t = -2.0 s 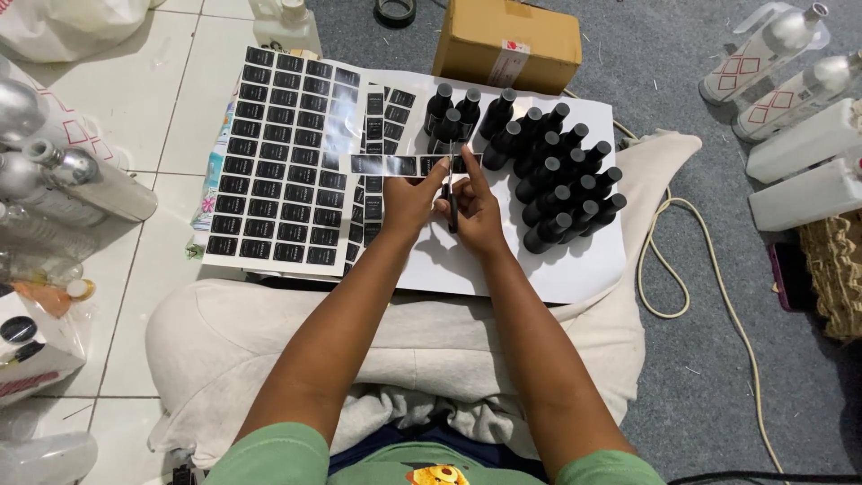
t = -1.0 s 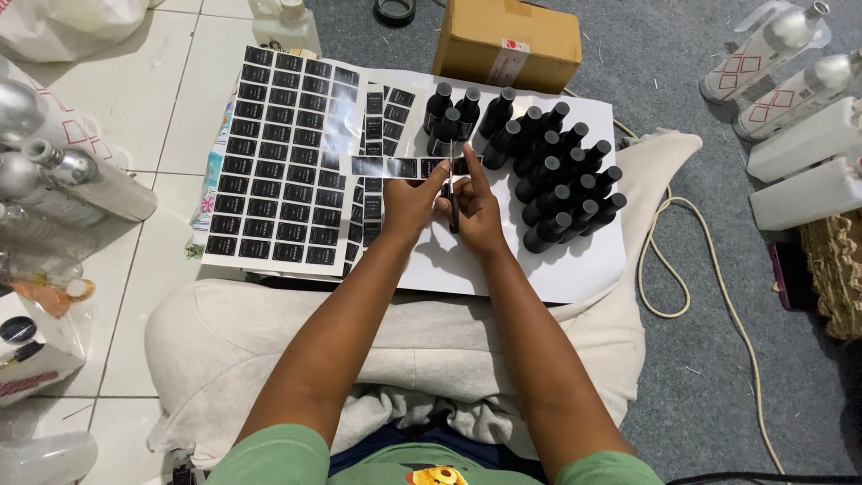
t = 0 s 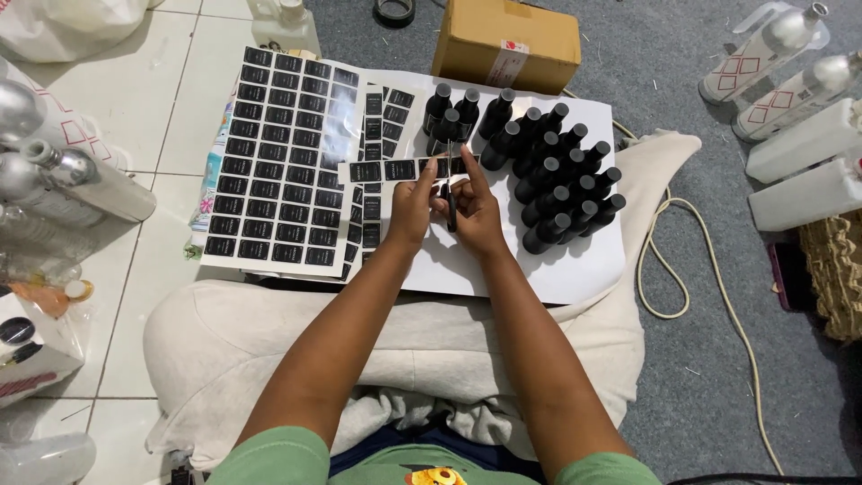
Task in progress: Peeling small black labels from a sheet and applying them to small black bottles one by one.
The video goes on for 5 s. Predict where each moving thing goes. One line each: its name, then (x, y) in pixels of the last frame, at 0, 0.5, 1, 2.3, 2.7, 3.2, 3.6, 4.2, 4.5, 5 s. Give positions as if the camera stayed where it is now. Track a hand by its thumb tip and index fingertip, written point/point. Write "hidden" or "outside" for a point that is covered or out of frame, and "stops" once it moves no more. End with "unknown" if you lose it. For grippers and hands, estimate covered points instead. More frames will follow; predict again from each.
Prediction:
black-handled scissors: (448, 191) (447, 191) (445, 192) (420, 205) (418, 212) (381, 207) (381, 207) (381, 207) (381, 207) (419, 201)
strip of black labels: (396, 170) (393, 170) (388, 174) (364, 184) stops
single small black label: (462, 166) (461, 166) (456, 158) (430, 130) (426, 135) (450, 166) (445, 174) (449, 176) (446, 161) (425, 136)
left hand: (433, 165)/(446, 203) (431, 160)/(441, 204) (405, 152)/(438, 160) (421, 133)/(426, 132) (417, 139)/(423, 136) (453, 168)/(454, 162) (444, 174)/(447, 169) (458, 178)/(457, 168) (450, 159)/(452, 154) (427, 138)/(429, 121)
right hand: (435, 202)/(467, 150) (433, 206)/(464, 151) (432, 204)/(452, 160) (431, 203)/(436, 199) (409, 203)/(420, 191) (477, 171)/(468, 165) (470, 178)/(463, 175) (473, 176)/(467, 173) (470, 175)/(462, 174) (423, 207)/(434, 210)

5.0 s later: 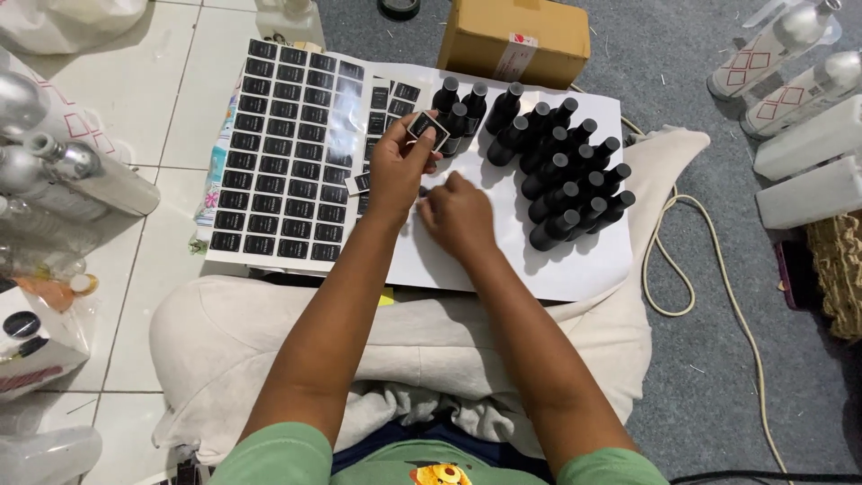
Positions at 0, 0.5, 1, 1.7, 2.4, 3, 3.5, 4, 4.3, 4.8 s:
black-handled scissors: (423, 197) (428, 193) (456, 192) (481, 170) (478, 181) stops
single small black label: (428, 131) (404, 128) (373, 137) (449, 134) stops
left hand: (431, 133)/(433, 116) (411, 134)/(393, 107) (381, 136)/(367, 111) (459, 135)/(456, 115) (458, 133)/(460, 115) stops
right hand: (426, 203)/(437, 206) (436, 209)/(438, 189) (459, 204)/(459, 167) (469, 189)/(474, 150) (477, 194)/(475, 148) (477, 194)/(482, 138) stops

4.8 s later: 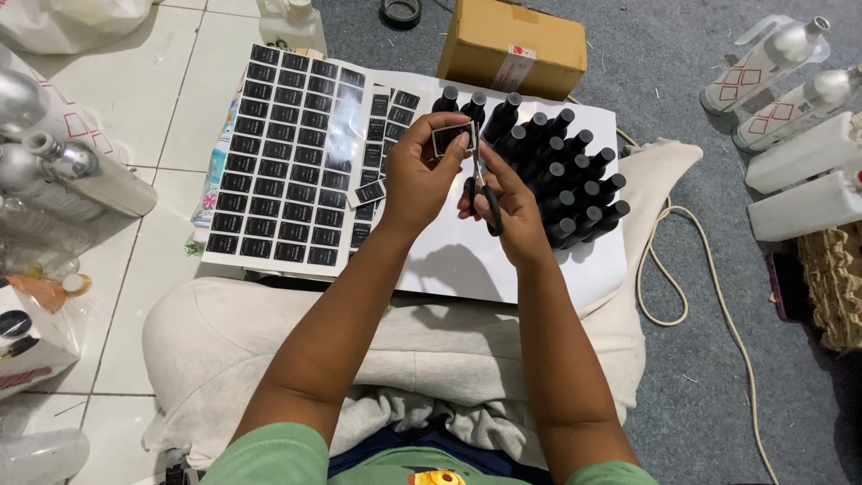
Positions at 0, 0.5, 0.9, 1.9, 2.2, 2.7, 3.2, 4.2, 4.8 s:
left hand: (461, 138)/(463, 123) (461, 139)/(464, 125) (461, 138)/(465, 124) (462, 138)/(464, 123) (462, 138)/(464, 124) (462, 139)/(462, 122) (459, 138)/(460, 140) (466, 150)/(465, 157) (467, 149)/(465, 154)

